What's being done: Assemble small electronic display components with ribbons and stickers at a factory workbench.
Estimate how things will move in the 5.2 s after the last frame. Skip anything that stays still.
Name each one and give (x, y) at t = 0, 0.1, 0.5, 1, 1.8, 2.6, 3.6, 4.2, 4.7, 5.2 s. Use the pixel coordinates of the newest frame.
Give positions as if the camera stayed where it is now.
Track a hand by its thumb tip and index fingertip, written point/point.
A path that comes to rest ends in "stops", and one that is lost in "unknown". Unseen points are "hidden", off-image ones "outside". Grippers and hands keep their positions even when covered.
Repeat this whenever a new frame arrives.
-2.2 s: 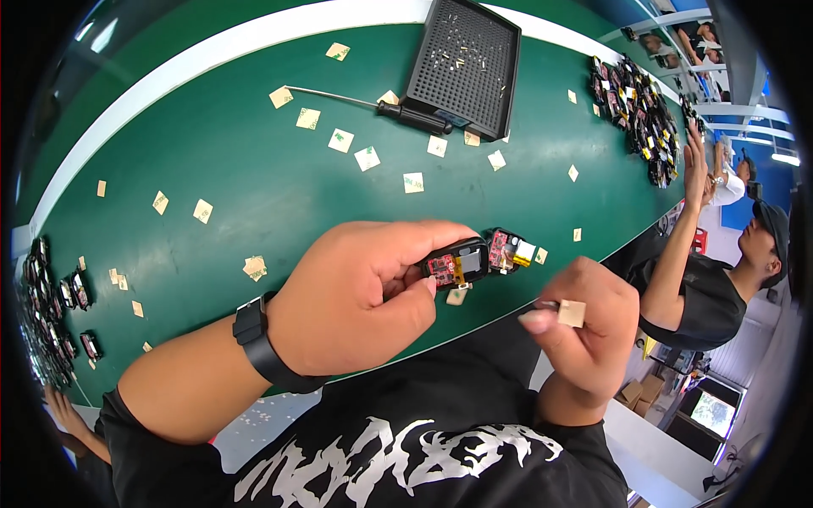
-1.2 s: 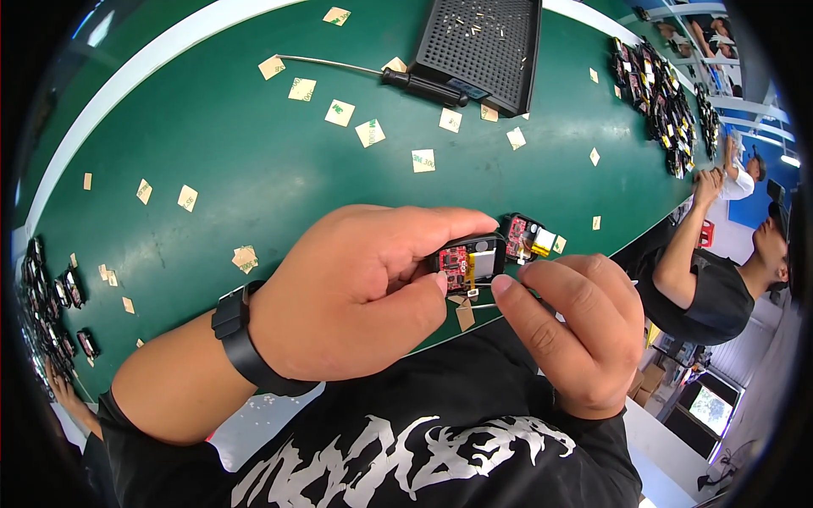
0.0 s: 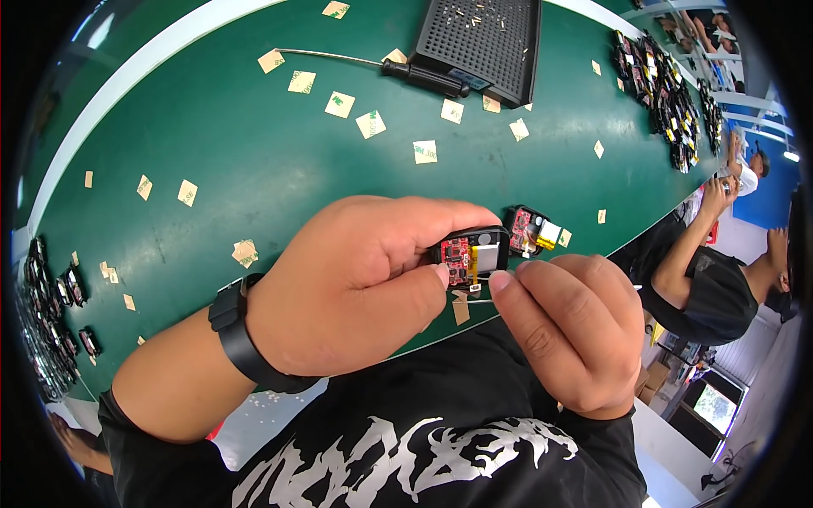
black watch case with red circuit board: (471, 255) (473, 258) (471, 267) (468, 268) (467, 278) (462, 270) (427, 228) (106, 322) (106, 346) (106, 346)
black watch case with red circuit board: (528, 231) (528, 231) (528, 231) (528, 231) (528, 231) (528, 231) (525, 232) (527, 226) (531, 239) (494, 228)
metal tweezers: (490, 293) (491, 296) (485, 303) (485, 306) (482, 313) (477, 310) hidden hidden hidden hidden
left hand: (434, 275)/(489, 231) (432, 274)/(488, 231) (428, 282)/(487, 237) (424, 285)/(483, 239) (444, 286)/(483, 249) (418, 285)/(474, 233) (428, 245)/(444, 195) (106, 328)/(105, 328) (136, 302)/(113, 284) (455, 222)/(474, 178)
right hand: (518, 302)/(514, 274) (517, 303)/(513, 275) (513, 312)/(507, 285) (511, 316)/(506, 287) (513, 332)/(505, 304) (503, 325)/(505, 295) (509, 255)/(544, 191) (508, 230)/(539, 192) (510, 238)/(549, 211) (526, 272)/(546, 227)

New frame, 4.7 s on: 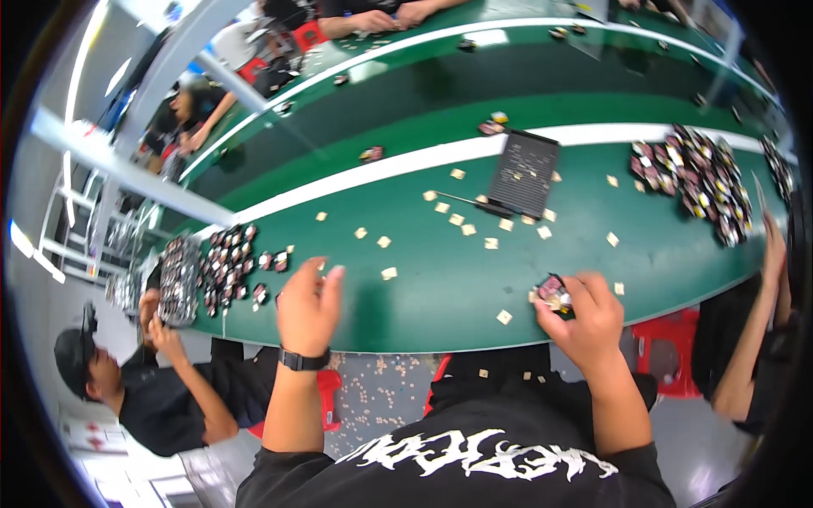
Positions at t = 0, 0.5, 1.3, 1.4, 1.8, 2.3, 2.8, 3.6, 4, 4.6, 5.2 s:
black watch case with red circuit board: (553, 293) (519, 277) (508, 273) (512, 275) (513, 274) (510, 272) (512, 274) (511, 270) (512, 270) (513, 274) (519, 278)
metal tweezers: hidden hidden (534, 300) (528, 305) (534, 325) (528, 321) (547, 291) (544, 293) (548, 293) (556, 291) (523, 285)
left hand: (337, 272)/(324, 262) (506, 277)/(523, 259) (503, 281)/(513, 265) (507, 282)/(516, 267) (505, 280)/(511, 268) (505, 279)/(508, 269) (506, 285)/(512, 267) (503, 285)/(513, 266) (501, 282)/(512, 267) (502, 283)/(515, 266) (520, 296)/(530, 279)
right hand: (549, 300)/(570, 280) (537, 304)/(553, 280) (531, 313)/(542, 307) (526, 319)/(537, 314) (516, 302)/(532, 308) (512, 300)/(529, 309) (532, 290)/(545, 276) (522, 285)/(526, 291) (528, 285)/(533, 283) (525, 282)/(530, 289) (532, 286)/(532, 290)

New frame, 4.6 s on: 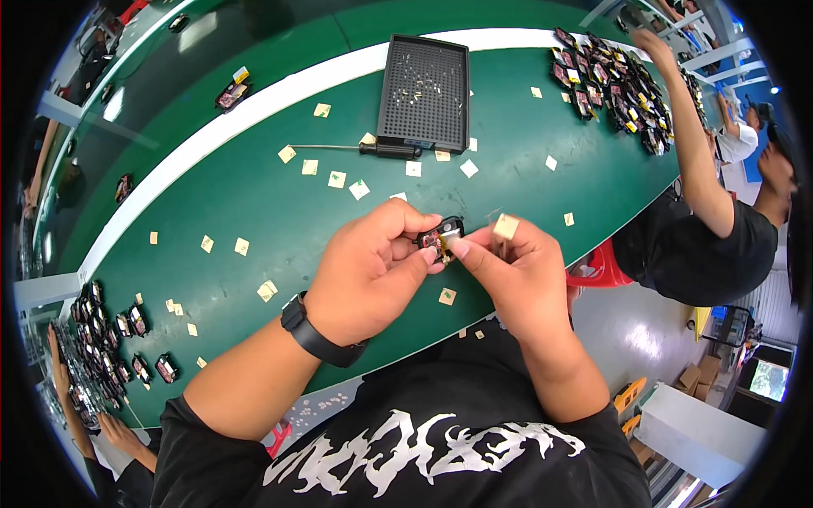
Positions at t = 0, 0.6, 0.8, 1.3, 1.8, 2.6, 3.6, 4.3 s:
black watch case with red circuit board: (441, 239) (452, 243) (454, 239) (293, 243) (324, 246) (318, 230) (300, 240) (266, 246)
black watch case with red circuit board: (124, 188) (124, 188) (124, 188) (124, 188) (91, 226) (146, 148) (158, 112) (499, 216)
metal tweezers: (503, 246) (460, 251) (444, 253) (404, 257) stops
left hand: (427, 255)/(438, 226) (456, 265)/(460, 237) (450, 243)/(466, 231) (285, 249)/(303, 230) (318, 257)/(337, 235) (315, 255)/(334, 219) (299, 269)/(317, 225) (262, 267)/(272, 223)
right hand: (456, 243)/(462, 248) (467, 247)/(467, 250) (496, 240)/(487, 225) (434, 262)/(406, 218) (106, 183)/(91, 201) (189, 114)/(169, 129) (230, 91)/(184, 91) (518, 242)/(499, 199)

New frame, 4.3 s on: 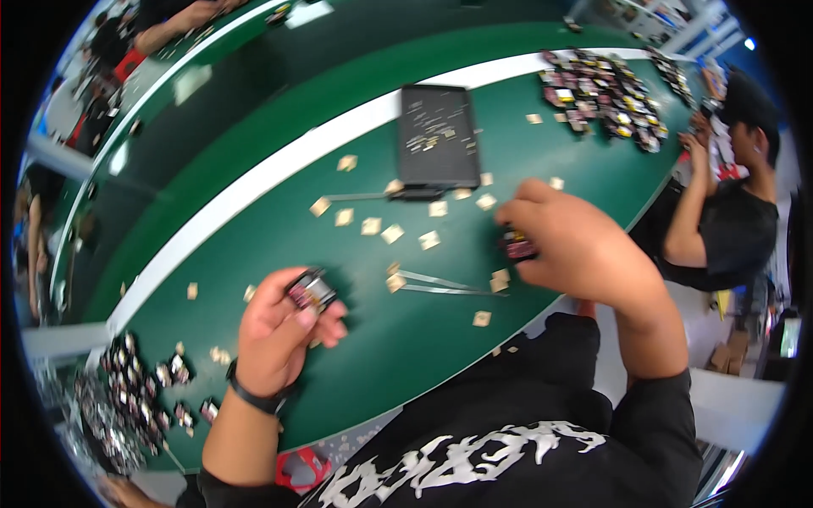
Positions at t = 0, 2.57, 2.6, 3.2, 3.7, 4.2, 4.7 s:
black watch case with red circuit board: (310, 292) (373, 307) (373, 308) (373, 313) (355, 302) (311, 314) (184, 425)
metal tweezers: (447, 286) (376, 325) (377, 325) (370, 325) (512, 295) hidden hidden
left hand: (309, 311)/(312, 270) (332, 334)/(351, 291) (332, 334)/(352, 291) (328, 331)/(352, 298) (324, 319)/(343, 278) (310, 325)/(313, 299) (179, 433)/(177, 429)
right hand: (536, 261)/(515, 225) (406, 331)/(386, 319) (406, 327)/(385, 319) (399, 335)/(386, 322) (499, 300)/(503, 289) (523, 293)/(548, 294) (521, 281)/(542, 284)

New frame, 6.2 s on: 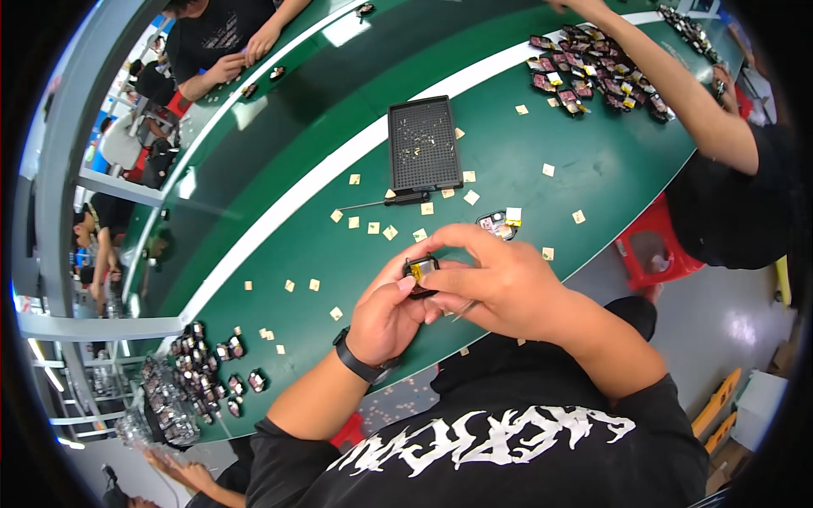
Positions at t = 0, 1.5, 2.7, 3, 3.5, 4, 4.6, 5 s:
black watch case with red circuit board: (422, 274) (447, 264) (467, 279) (463, 281) (459, 280) (466, 283) stops
metal tweezers: (465, 309) hidden (494, 284) (489, 286) (490, 285) (489, 285) (496, 302) (486, 310)
left hand: (407, 281)/(440, 241) (421, 267)/(442, 241) (445, 294)/(455, 266) (440, 290)/(455, 274) (434, 294)/(461, 261) (442, 300)/(455, 251) (434, 300)/(452, 263) (435, 300)/(455, 278)
right hand: (446, 301)/(434, 277) (473, 312)/(458, 278) (484, 300)/(492, 290) (481, 300)/(492, 296) (472, 299)/(453, 261) (468, 291)/(465, 279) (466, 305)/(466, 293) (457, 308)/(457, 292)

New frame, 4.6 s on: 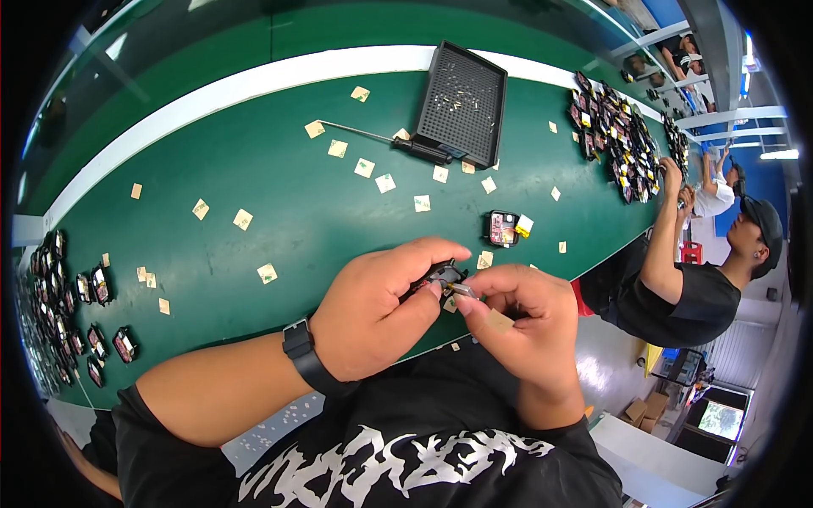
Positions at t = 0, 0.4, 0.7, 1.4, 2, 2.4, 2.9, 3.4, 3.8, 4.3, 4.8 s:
black watch case with red circuit board: (440, 279) (443, 281) (441, 277) (444, 276) (434, 271) (420, 270) (441, 269) (97, 343) (81, 329) (189, 500) (143, 384)
metal tweezers: (506, 312) (501, 320) (494, 318) (513, 271) (505, 274) (552, 285) hidden hidden hidden hidden hidden
left hand: (423, 289)/(458, 252) (423, 290)/(455, 270) (432, 286)/(457, 262) (436, 298)/(462, 260) (434, 283)/(459, 254) (425, 261)/(445, 255) (452, 271)/(459, 261) (105, 344)/(92, 328) (86, 336)/(71, 310) outside/(122, 465) (149, 385)/(133, 363)
right hand: (462, 306)/(468, 293) (455, 307)/(470, 291) (457, 297)/(461, 279) (455, 275)/(480, 258) (444, 272)/(469, 250) (517, 280)/(523, 263) (503, 254)/(513, 196) (494, 232)/(513, 197) stops

